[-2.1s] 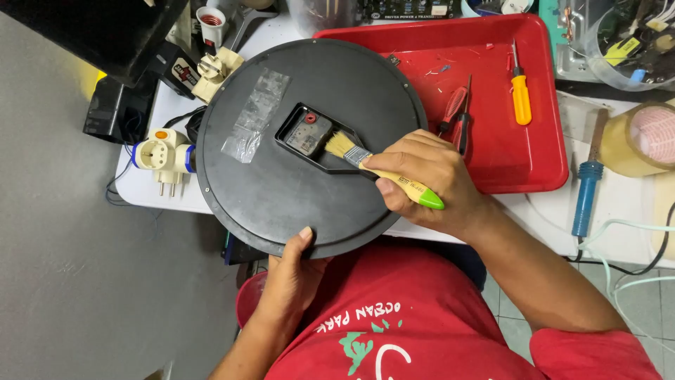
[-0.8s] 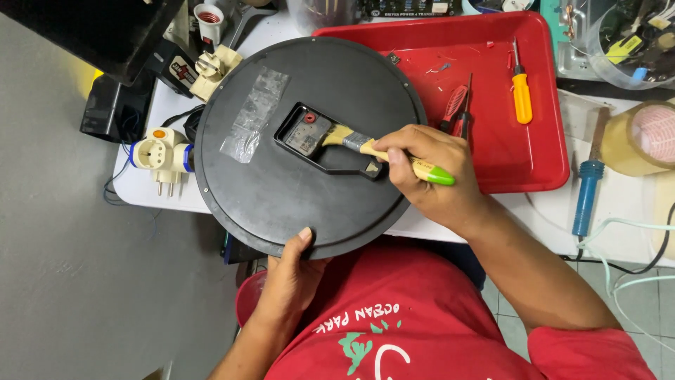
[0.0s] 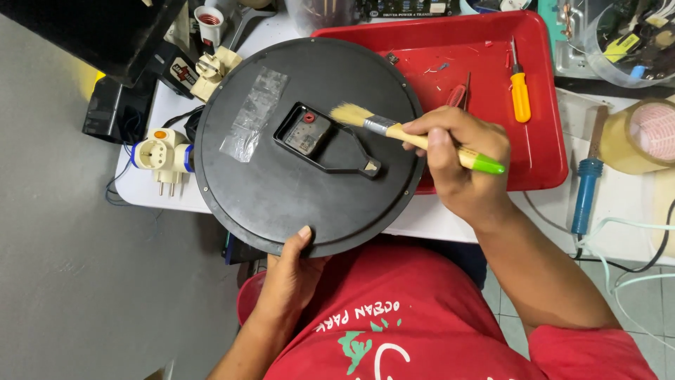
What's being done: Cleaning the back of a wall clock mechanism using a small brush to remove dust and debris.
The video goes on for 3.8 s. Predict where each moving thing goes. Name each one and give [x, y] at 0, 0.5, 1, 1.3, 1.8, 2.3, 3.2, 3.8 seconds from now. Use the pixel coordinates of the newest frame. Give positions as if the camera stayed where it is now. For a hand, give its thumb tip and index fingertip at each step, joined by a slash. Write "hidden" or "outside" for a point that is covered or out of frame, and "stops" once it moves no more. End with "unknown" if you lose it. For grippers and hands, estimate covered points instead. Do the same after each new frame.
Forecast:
wooden paintbrush with green tip: [416, 138] [385, 159] [378, 162] [409, 117] [527, 65] [578, 33] [512, 52] [509, 56]
left hand: [306, 230]/[306, 202] [306, 230]/[306, 203] [305, 230]/[305, 203] [305, 230]/[304, 202] [305, 230]/[303, 200] [306, 232]/[304, 205] [294, 234]/[295, 205] [275, 230]/[291, 212]
right hand: [436, 128]/[411, 130] [382, 152]/[378, 159] [374, 156]/[364, 160] [421, 126]/[405, 118] [522, 60]/[521, 52] [602, 21]/[586, 22] [524, 45]/[516, 44] [519, 49]/[513, 49]

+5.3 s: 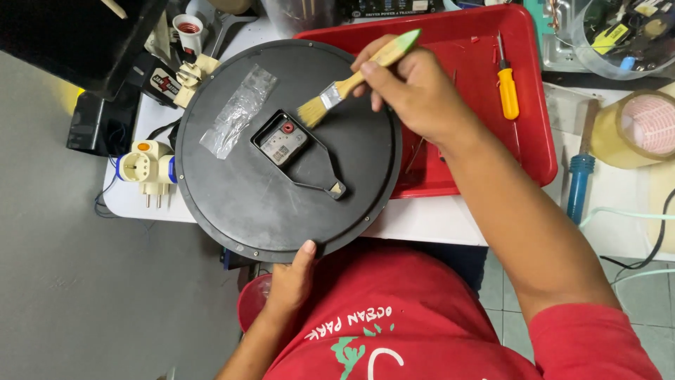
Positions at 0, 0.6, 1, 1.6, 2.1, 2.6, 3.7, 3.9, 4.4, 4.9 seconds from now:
wooden paintbrush with green tip: [359, 78] [357, 91] [395, 54] [369, 54] [355, 54] [370, 52] [324, 101] [331, 106] [356, 76] [400, 61]
right hand: [364, 67]/[355, 73] [360, 83]/[359, 89] [396, 44]/[388, 47] [375, 53]/[364, 51] [358, 58]/[350, 54] [370, 59]/[366, 54] [333, 107]/[322, 97] [337, 108]/[330, 105] [367, 74]/[356, 66] [404, 67]/[397, 60]

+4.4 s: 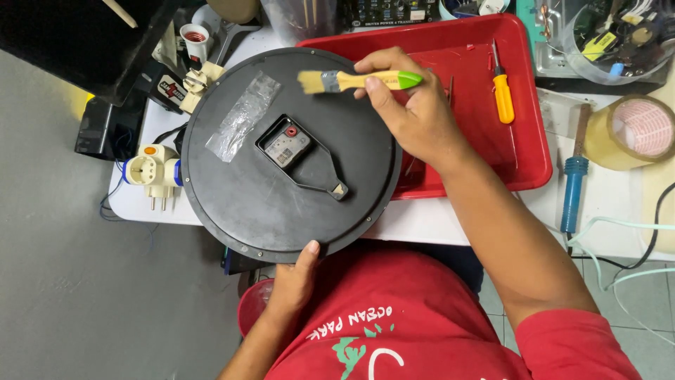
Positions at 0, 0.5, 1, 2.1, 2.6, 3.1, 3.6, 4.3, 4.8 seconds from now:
wooden paintbrush with green tip: [359, 81] [400, 67] [348, 120] [365, 140] [425, 85] [353, 119] [386, 109] [367, 143] [436, 94]
right hand: [369, 79]/[358, 71] [404, 73]/[398, 67] [359, 127]/[350, 119] [375, 138]/[365, 139] [427, 97]/[425, 83] [370, 130]/[358, 117] [402, 114]/[392, 108] [387, 145]/[374, 139] [444, 118]/[438, 104]

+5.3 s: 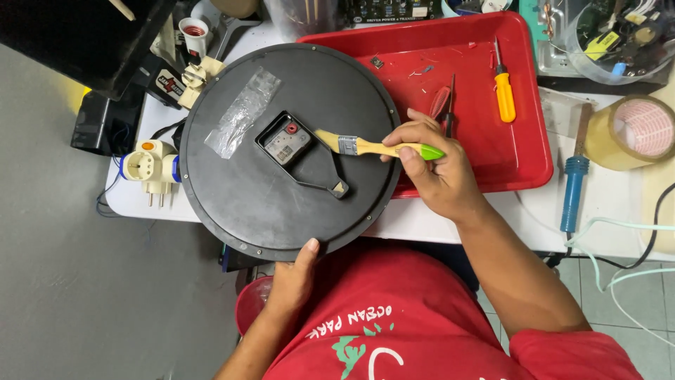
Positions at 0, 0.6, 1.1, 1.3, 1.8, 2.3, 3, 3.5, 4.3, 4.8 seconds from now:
wooden paintbrush with green tip: [380, 148] [433, 105] [391, 135] [392, 155] [440, 114] [431, 116] [426, 153] [390, 178] [435, 158] [444, 197]
right hand: [401, 150]/[387, 146] [447, 128]/[441, 116] [410, 147]/[403, 134] [418, 153]/[403, 150] [453, 132]/[449, 123] [446, 138]/[441, 124] [447, 161]/[436, 156] [408, 189]/[397, 179] [454, 169]/[444, 161] [472, 204]/[451, 196]

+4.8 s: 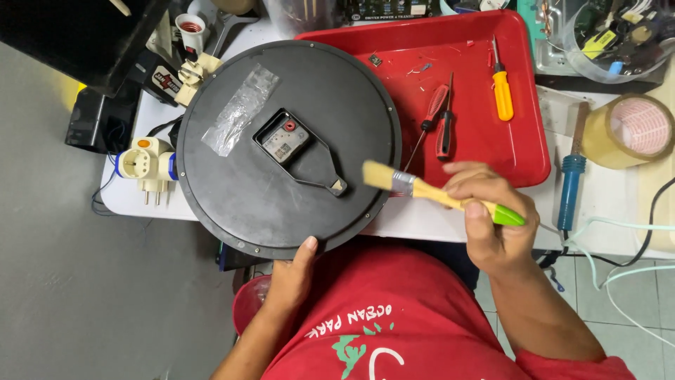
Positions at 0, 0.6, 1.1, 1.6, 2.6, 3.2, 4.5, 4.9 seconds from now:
wooden paintbrush with green tip: [443, 195] [469, 162] [482, 167] [456, 127] [457, 82] [483, 72] [494, 54] [487, 62]
right hand: [471, 201]/[450, 194] [493, 180]/[479, 169] [517, 154]/[497, 156] [471, 111]/[458, 117] [475, 66]/[465, 71] [507, 66]/[493, 65] [509, 40]/[488, 52] [504, 46]/[481, 58]

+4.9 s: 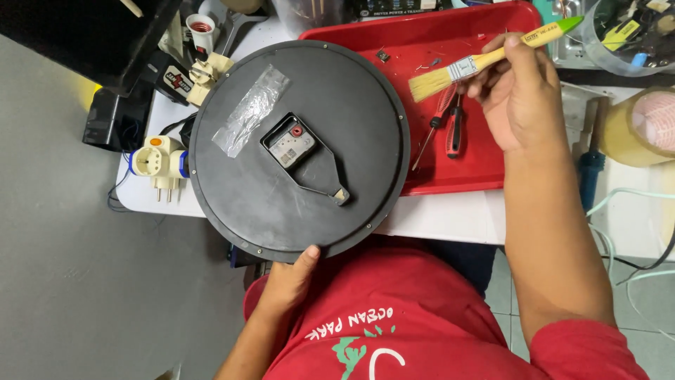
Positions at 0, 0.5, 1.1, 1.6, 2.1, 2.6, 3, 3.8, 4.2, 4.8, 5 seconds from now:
wooden paintbrush with green tip: [494, 57] [495, 56] [509, 61] [472, 107] [473, 81] [516, 60] [473, 75] [468, 84] [508, 68] [475, 83] [488, 67]
left hand: [314, 246]/[310, 222] [306, 253]/[309, 225] [312, 251]/[327, 229] [334, 258]/[330, 233] stops
right hand: [510, 39]/[487, 53] [512, 38]/[489, 52] [525, 43]/[502, 58] [474, 89]/[461, 105] [466, 74]/[454, 83] [516, 50]/[506, 53] [467, 67]/[455, 71] [460, 74]/[449, 87] [515, 53]/[503, 63] [466, 73]/[457, 85] [484, 58]/[477, 60]

